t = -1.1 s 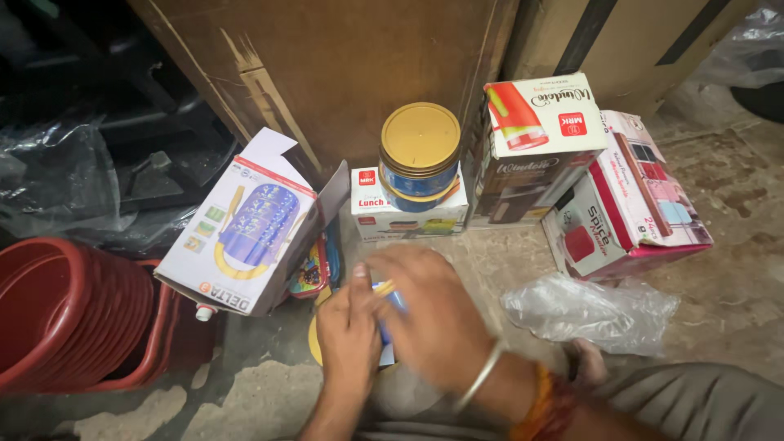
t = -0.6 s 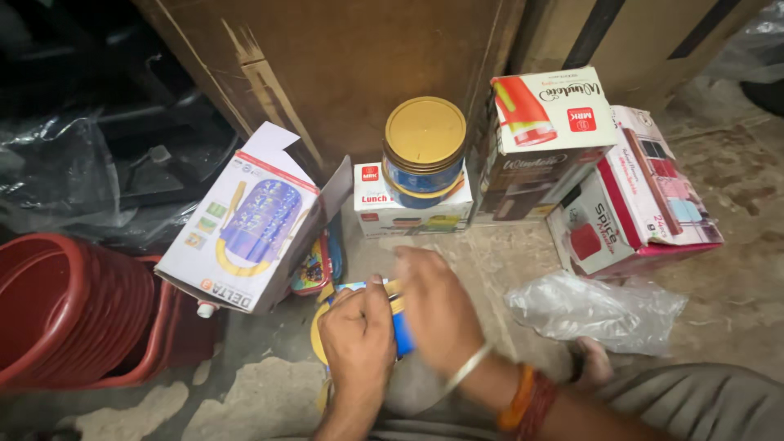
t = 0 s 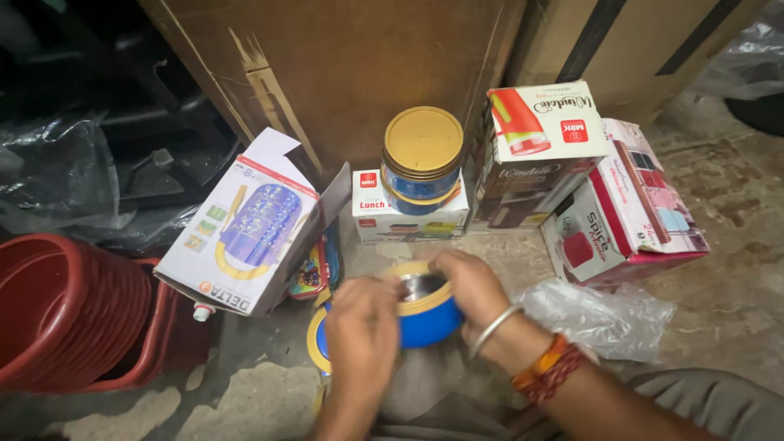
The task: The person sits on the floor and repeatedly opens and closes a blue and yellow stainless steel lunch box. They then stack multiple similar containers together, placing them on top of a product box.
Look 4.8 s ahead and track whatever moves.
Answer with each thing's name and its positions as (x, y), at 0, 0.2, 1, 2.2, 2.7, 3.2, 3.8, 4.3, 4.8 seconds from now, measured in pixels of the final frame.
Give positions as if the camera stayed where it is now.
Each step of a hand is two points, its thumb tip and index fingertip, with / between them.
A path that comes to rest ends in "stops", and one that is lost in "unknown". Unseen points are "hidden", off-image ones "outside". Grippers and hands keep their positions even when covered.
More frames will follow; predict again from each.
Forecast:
blue steel-lined container with yellow rim: (420, 304) (398, 316) (395, 278) (375, 288) (367, 281) (379, 273) (379, 267) (374, 282) (365, 271)
left hand: (390, 285)/(395, 293) (377, 277)/(385, 309) (404, 286)/(348, 247) (357, 274)/(383, 271) (351, 270)/(345, 260) (385, 278)/(344, 237) (398, 286)/(338, 236) (375, 277)/(343, 249) (298, 261)/(368, 246)
right hand: (434, 258)/(411, 259) (418, 281)/(407, 265) (442, 238)/(410, 242) (396, 297)/(391, 301) (396, 298)/(393, 299) (406, 262)/(389, 281) (414, 248)/(385, 261) (396, 272)/(387, 283) (402, 307)/(411, 276)

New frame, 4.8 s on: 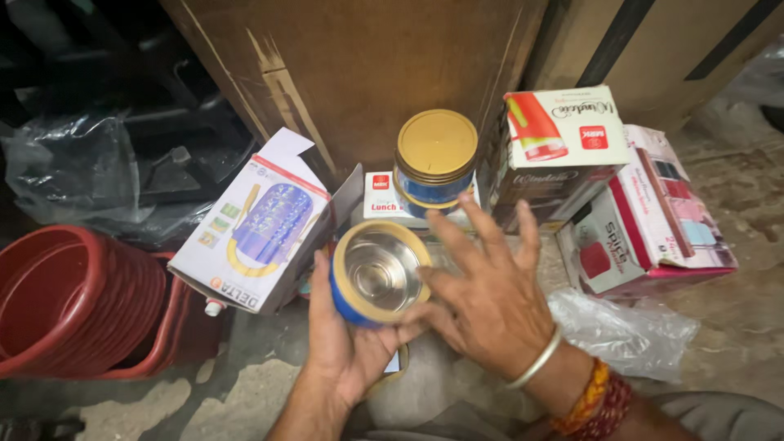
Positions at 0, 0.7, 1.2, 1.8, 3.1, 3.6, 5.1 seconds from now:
blue steel-lined container with yellow rim: (380, 273) (373, 272) (433, 273) (422, 276) (424, 299) stops
round yellow lid: (437, 141) (437, 141) (437, 141) (437, 141) (437, 141) (433, 136) (426, 296)
left hand: (315, 260)/(384, 249) (310, 256)/(379, 245) (351, 272)/(363, 274) (380, 276)/(390, 275) (367, 265)/(384, 272) (368, 262)/(392, 274) (361, 274)/(383, 290)
right hand: (415, 311)/(426, 280) (422, 293)/(418, 267) (440, 319)/(444, 283) (434, 326)/(435, 289) (428, 199)/(445, 171) (407, 174)/(444, 120) (426, 343)/(423, 272)

